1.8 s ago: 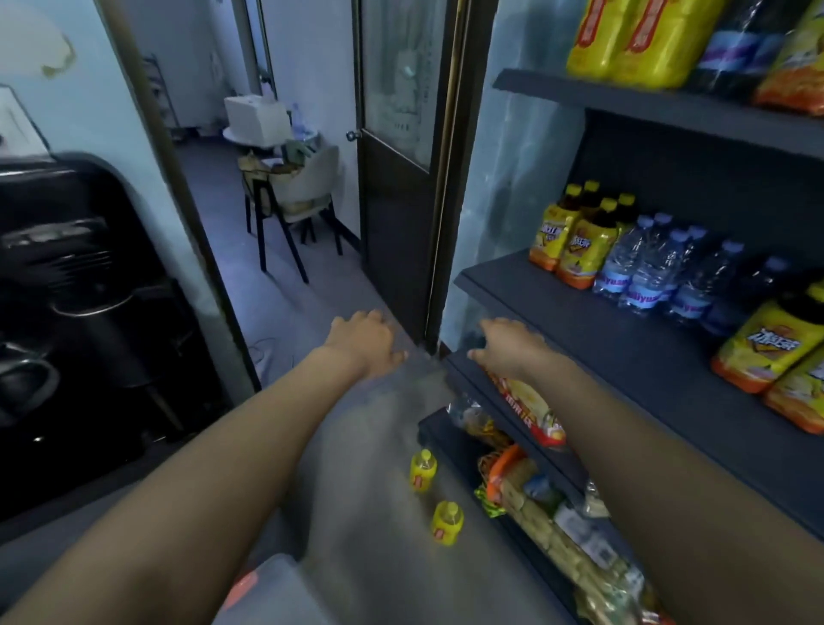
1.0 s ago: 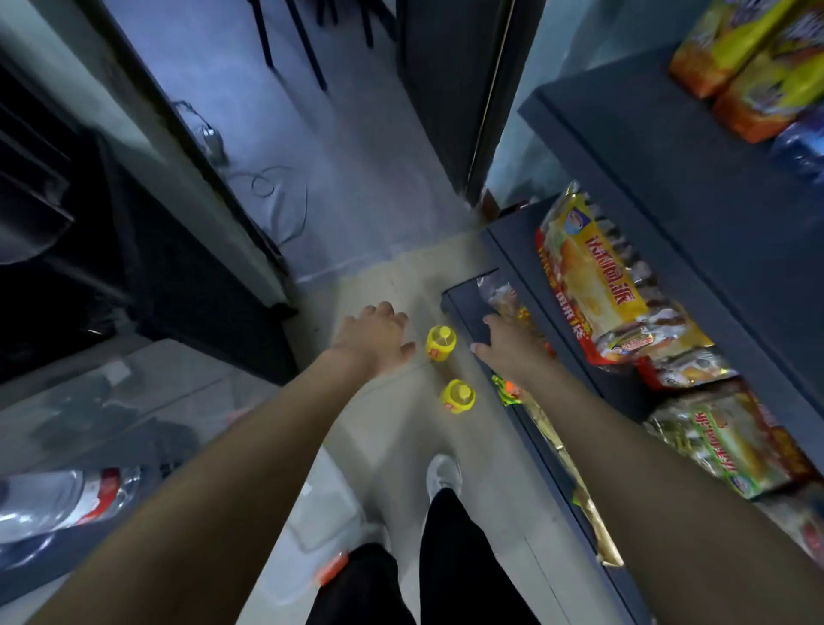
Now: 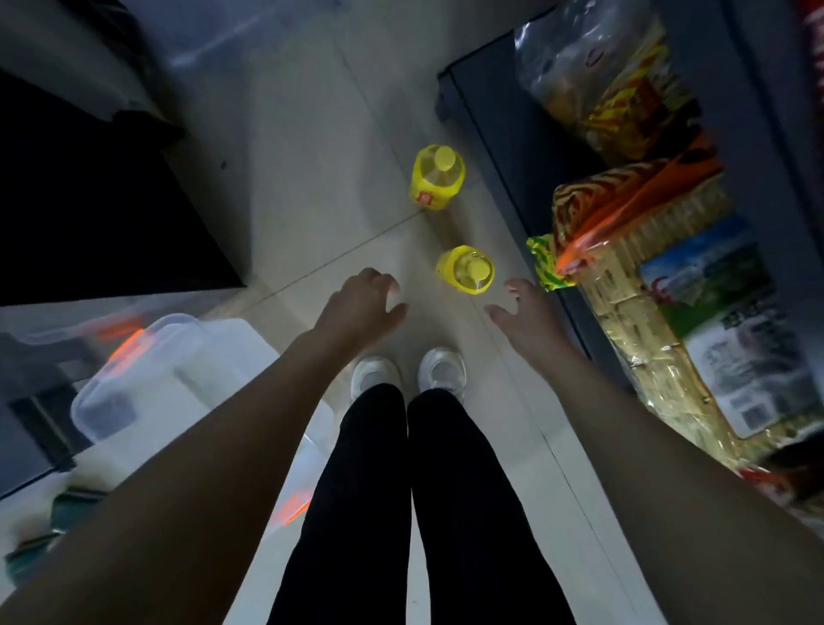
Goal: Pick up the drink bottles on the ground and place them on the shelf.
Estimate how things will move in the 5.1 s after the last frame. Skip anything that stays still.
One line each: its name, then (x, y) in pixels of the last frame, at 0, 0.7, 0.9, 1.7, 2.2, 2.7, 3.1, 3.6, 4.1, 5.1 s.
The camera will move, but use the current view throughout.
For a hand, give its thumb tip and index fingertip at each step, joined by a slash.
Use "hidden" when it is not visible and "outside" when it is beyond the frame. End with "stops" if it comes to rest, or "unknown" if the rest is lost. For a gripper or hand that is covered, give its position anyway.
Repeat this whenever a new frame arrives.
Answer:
yellow pear drink bottle with red label: (466, 269) (465, 268) (464, 267) (461, 263) (493, 248) hidden hidden hidden hidden hidden
left hand: (405, 304)/(394, 287) (426, 278)/(422, 269) (431, 272)/(425, 262) (433, 264)/(429, 248) (443, 278)/(439, 250) unknown
right hand: (485, 306)/(503, 285) (459, 276)/(490, 250) (455, 265)/(481, 243) (460, 244)/(470, 240) (500, 195)/(510, 206) unknown

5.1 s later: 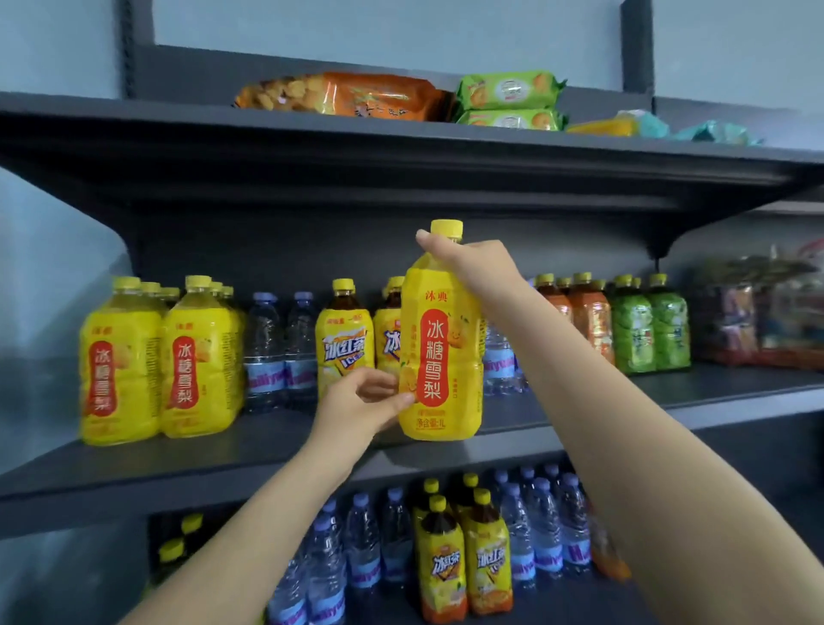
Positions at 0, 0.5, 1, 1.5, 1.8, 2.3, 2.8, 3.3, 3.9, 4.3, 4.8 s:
yellow pear drink bottle with red label: (443, 340) (474, 339) (459, 347) (466, 346) (465, 345) (461, 344) (463, 344) (464, 354) stops
left hand: (412, 393)/(401, 382) (460, 381)/(448, 371) (452, 384)/(439, 379) (455, 383)/(439, 378) (452, 380)/(441, 376) (448, 374)/(442, 378) (447, 381)/(443, 386) (429, 398)/(419, 397) (404, 489)/(380, 484) outside unknown
right hand: (414, 230)/(437, 269) (458, 253)/(473, 277) (448, 271)/(457, 288) (463, 325)/(463, 297) (462, 325)/(463, 297) (454, 324)/(463, 296) (455, 327)/(468, 301) (467, 372)/(481, 342) (473, 440)/(462, 396) outside/(461, 558) outside

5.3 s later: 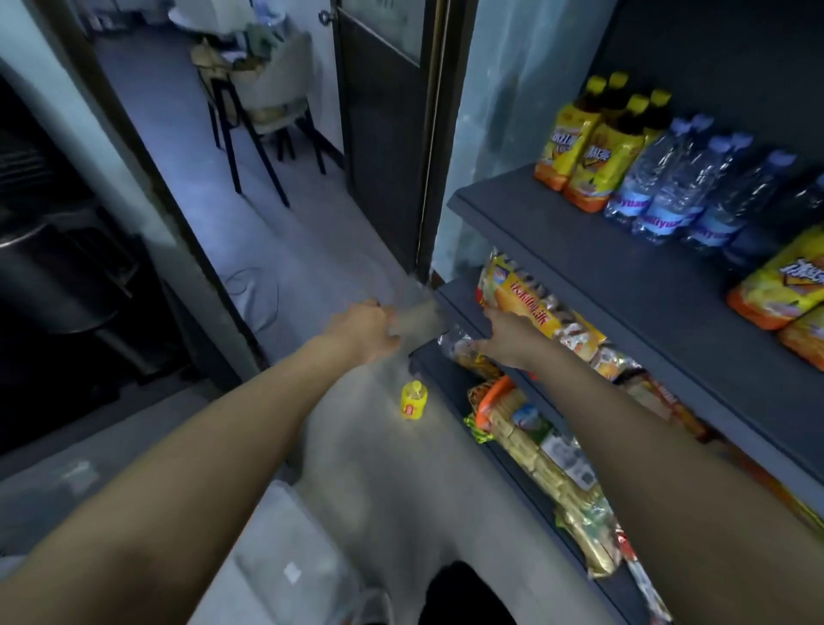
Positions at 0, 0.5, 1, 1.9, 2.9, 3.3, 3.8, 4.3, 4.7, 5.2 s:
yellow pear drink bottle with red label: (413, 399) (413, 399) (413, 399) (413, 399) (418, 388) (422, 355) (441, 301) (555, 219) outside outside
left hand: (397, 337)/(389, 321) (400, 359)/(391, 352) (397, 385)/(391, 383) (395, 411)/(391, 411) (393, 396)/(389, 397) (394, 370)/(389, 371) (403, 322)/(394, 316) (488, 240)/(481, 222) (805, 127)/(784, 95) outside
right hand: (468, 340)/(486, 314) (444, 358)/(450, 345) (433, 395)/(436, 388) (413, 402)/(422, 386) (416, 381)/(421, 372) (420, 346)/(427, 336) (444, 272)/(456, 263) (604, 119)/(612, 128) outside unknown

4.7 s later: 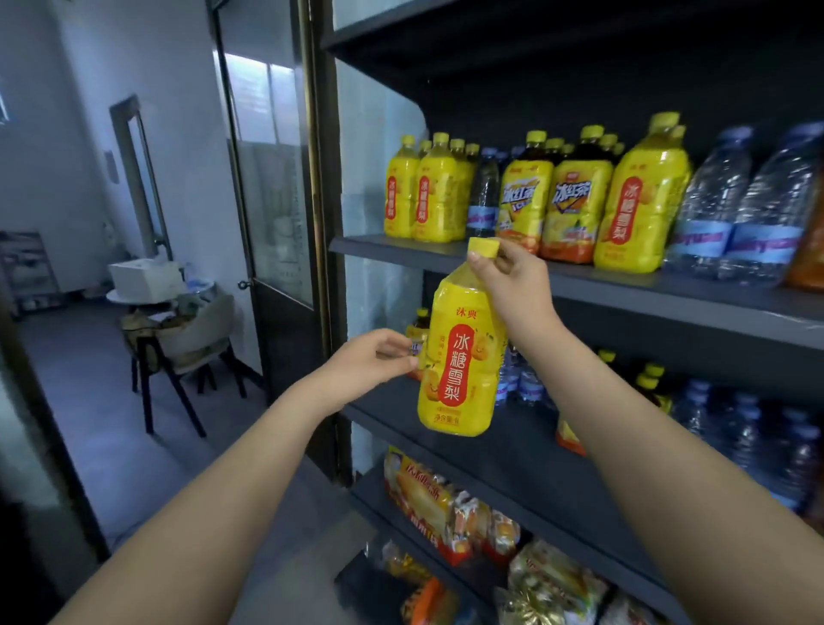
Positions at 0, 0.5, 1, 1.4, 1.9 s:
yellow pear drink bottle with red label: (463, 348) (611, 296) (656, 206) (632, 198) (628, 204)
left hand: (421, 358)/(418, 343) (574, 295)/(570, 277) (617, 207)/(615, 195) (603, 199)/(603, 188) (607, 213)/(600, 202)
right hand: (471, 253)/(474, 247) (633, 165)/(657, 155) (677, 79)/(685, 80) (654, 93)/(673, 89) (644, 146)/(677, 123)

